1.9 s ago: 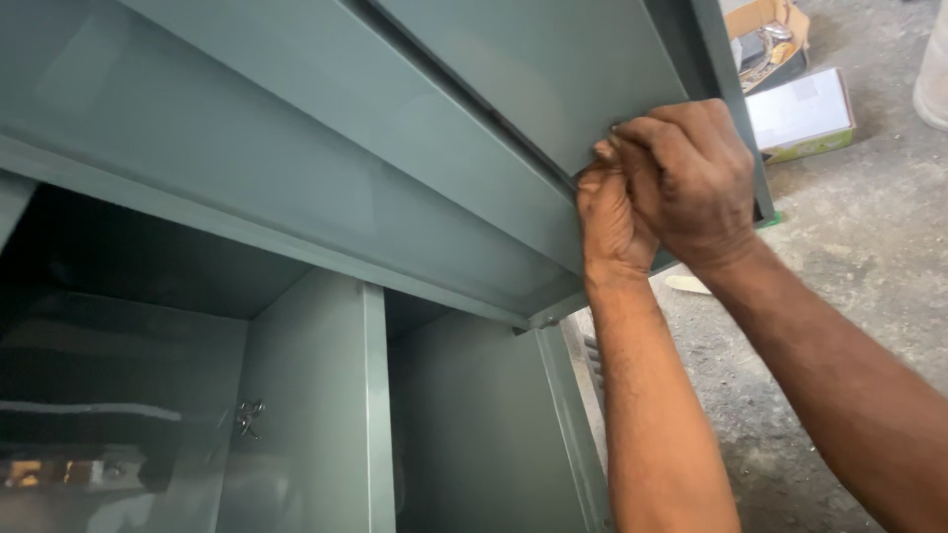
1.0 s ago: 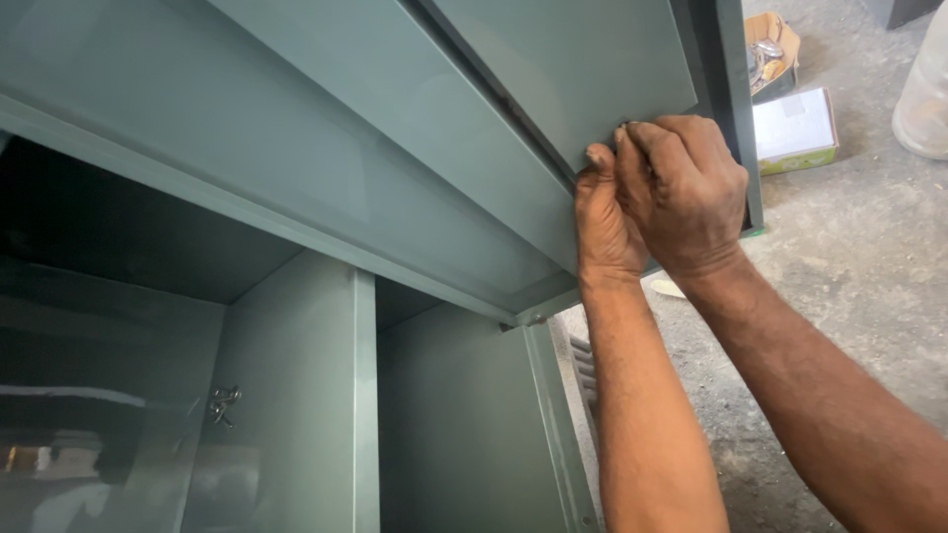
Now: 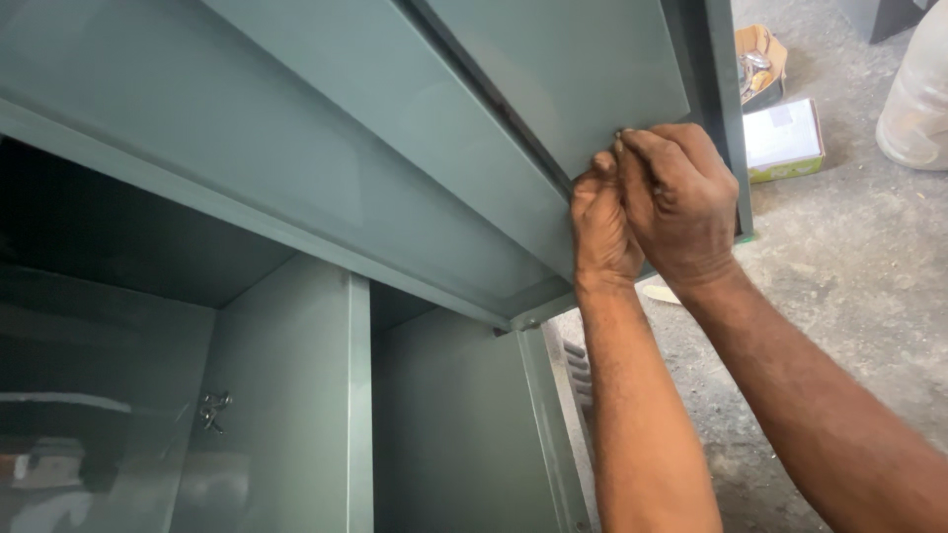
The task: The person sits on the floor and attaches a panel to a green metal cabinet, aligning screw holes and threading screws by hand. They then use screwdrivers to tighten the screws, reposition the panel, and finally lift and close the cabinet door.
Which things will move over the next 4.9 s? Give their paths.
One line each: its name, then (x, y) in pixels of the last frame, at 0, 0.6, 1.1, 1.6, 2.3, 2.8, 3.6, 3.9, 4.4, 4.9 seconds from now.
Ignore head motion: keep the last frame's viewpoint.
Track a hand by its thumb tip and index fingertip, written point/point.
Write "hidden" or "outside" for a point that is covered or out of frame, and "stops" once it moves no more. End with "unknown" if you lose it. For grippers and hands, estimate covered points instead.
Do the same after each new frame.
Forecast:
green rectangular metal cover panel: (570, 67) (556, 40) (557, 3) outside outside (583, 16) (600, 31) (604, 37) (612, 39) (617, 37)
small silver screw: (621, 133) (608, 119) (613, 126) (622, 116) (625, 118) (628, 120) (631, 118) (631, 120) (635, 119) hidden
left hand: (602, 156)/(631, 153) (609, 140)/(615, 157) (615, 136)/(629, 142) (611, 133)/(639, 137) (622, 127)/(651, 136) (625, 135)/(641, 144) (630, 137)/(645, 142) (636, 132)/(654, 152) (631, 132)/(666, 133) (637, 133)/(662, 124)
right hand: (625, 146)/(633, 141) (617, 131)/(623, 120) (620, 135)/(628, 124) (629, 119)/(631, 131) (628, 131)/(636, 119) (633, 128)/(642, 119) (633, 128)/(646, 120) (632, 127)/(646, 132) (636, 127)/(655, 128) (639, 113)/(652, 118)

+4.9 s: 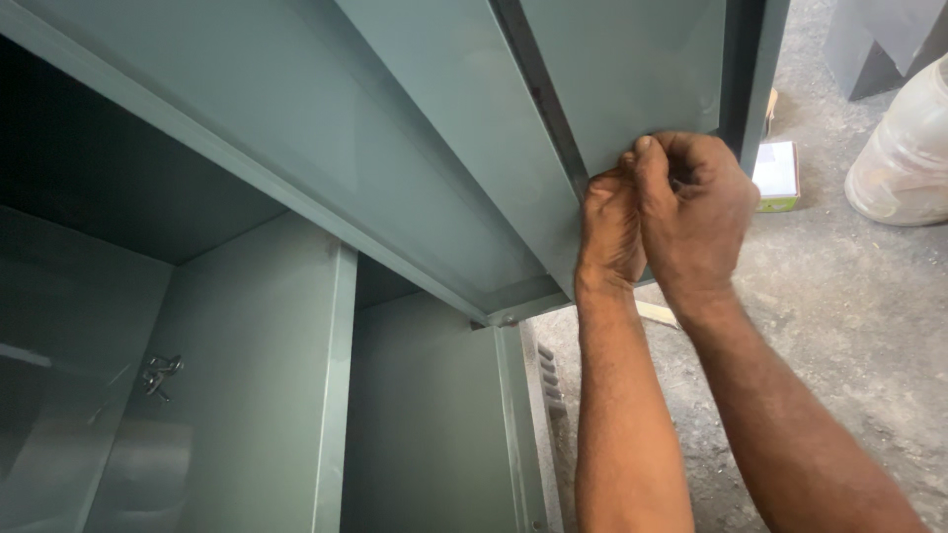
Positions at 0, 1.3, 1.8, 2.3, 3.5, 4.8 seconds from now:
green rectangular metal cover panel: (630, 68) (618, 78) (545, 29) (567, 46) (607, 75) (621, 82)
small silver screw: hidden (677, 182) (631, 168) (643, 177) (637, 147) (639, 147)
left hand: (635, 160)/(658, 155) (630, 155)/(655, 152) (612, 170)/(615, 185) (618, 159)/(633, 166) (618, 164)/(649, 162) (620, 165)/(648, 167)
right hand: (646, 141)/(656, 148) (687, 187)/(693, 179) (639, 190)/(640, 178) (651, 194)/(653, 180) (642, 150)/(652, 158) (638, 158)/(647, 157)

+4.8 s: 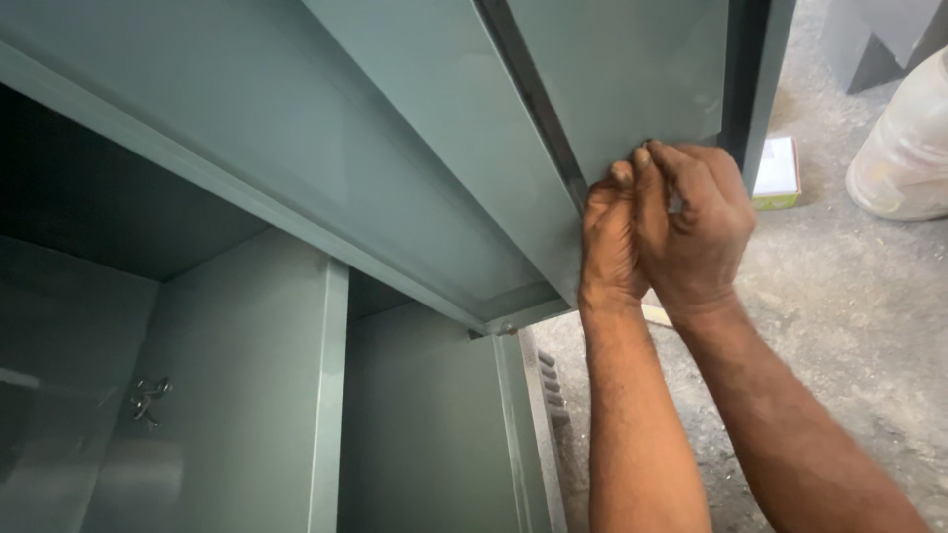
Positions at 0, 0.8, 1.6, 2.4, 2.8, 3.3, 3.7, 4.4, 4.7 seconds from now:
green rectangular metal cover panel: (625, 74) (633, 75) (638, 82) (645, 88) (647, 91) (640, 89) (639, 96) stops
left hand: (626, 162)/(655, 164) (631, 163)/(656, 163) (633, 167)/(658, 160) (638, 162)/(666, 172) (642, 167)/(665, 169) (642, 163)/(665, 162) (633, 161)/(671, 160) (638, 158)/(670, 167) (647, 158)/(672, 168)
right hand: (646, 154)/(656, 154) (638, 151)/(651, 150) (650, 160)/(656, 156) (643, 155)/(659, 176) (650, 156)/(668, 187) (640, 154)/(657, 171) (646, 147)/(658, 154) (647, 149)/(656, 150) (651, 143)/(663, 158)

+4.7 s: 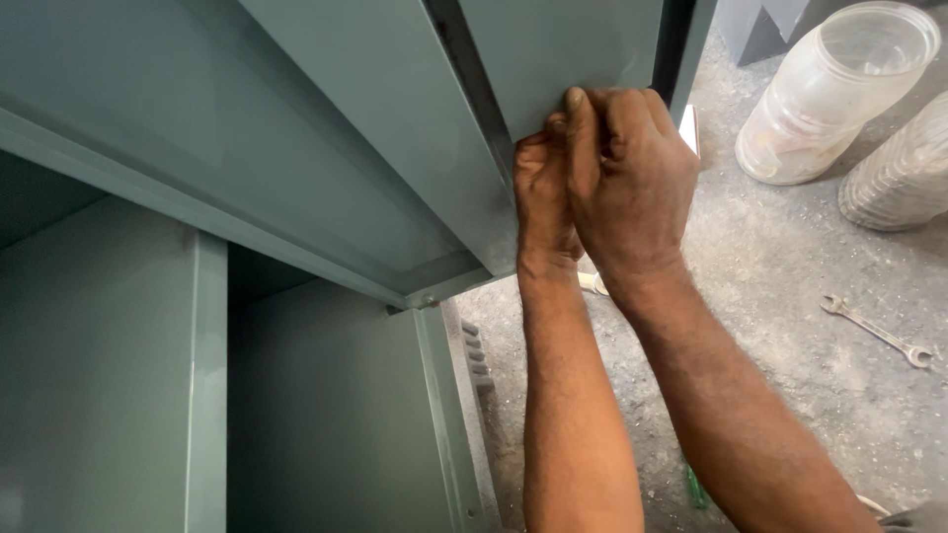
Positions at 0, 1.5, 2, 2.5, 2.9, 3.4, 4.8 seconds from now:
green rectangular metal cover panel: (566, 50) hidden hidden (540, 113) (589, 39) (593, 13) (558, 37)

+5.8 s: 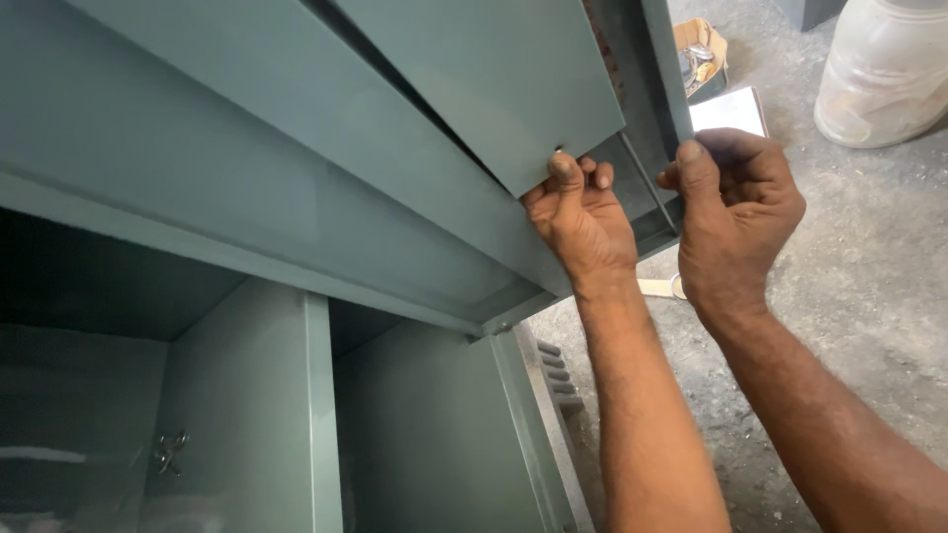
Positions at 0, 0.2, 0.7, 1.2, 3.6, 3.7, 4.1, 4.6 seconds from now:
green rectangular metal cover panel: (496, 71) (526, 64) (460, 61) (475, 62) hidden hidden (540, 0) outside
small silver screw: hidden hidden hidden (649, 159) hidden hidden (574, 110) (569, 113)
left hand: (568, 155)/(559, 153) (595, 157)/(587, 144) (548, 243)/(559, 158) (551, 180)/(561, 182) (598, 119)/(591, 143) (591, 124)/(595, 154) (575, 119)/(578, 110) (578, 110)/(583, 116)
right hand: (692, 147)/(700, 153) (687, 153)/(695, 149) (708, 152)/(717, 145) (652, 182)/(662, 158) unknown

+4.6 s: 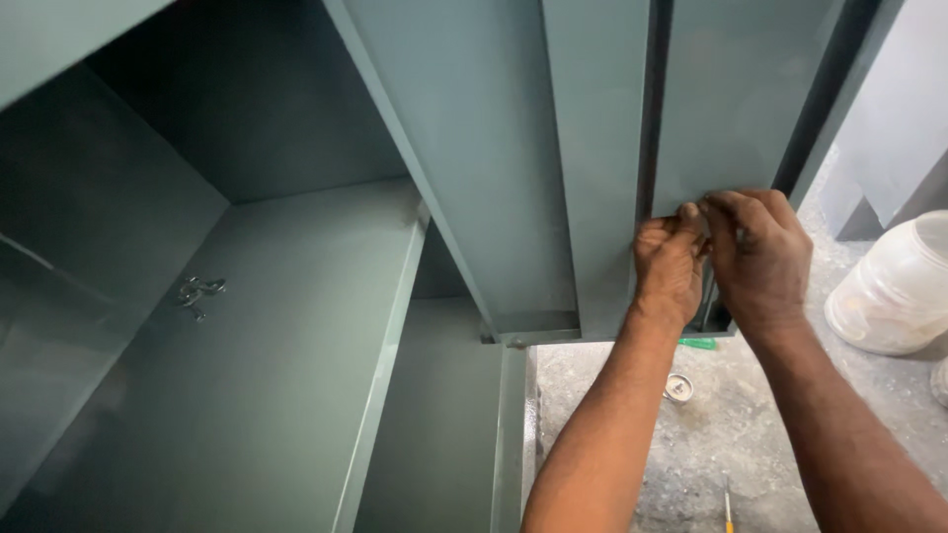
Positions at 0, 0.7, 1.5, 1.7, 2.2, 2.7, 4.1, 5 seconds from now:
green rectangular metal cover panel: (738, 96) (725, 106) (723, 127) (724, 132) (725, 138) (721, 159) (724, 159) (726, 167)

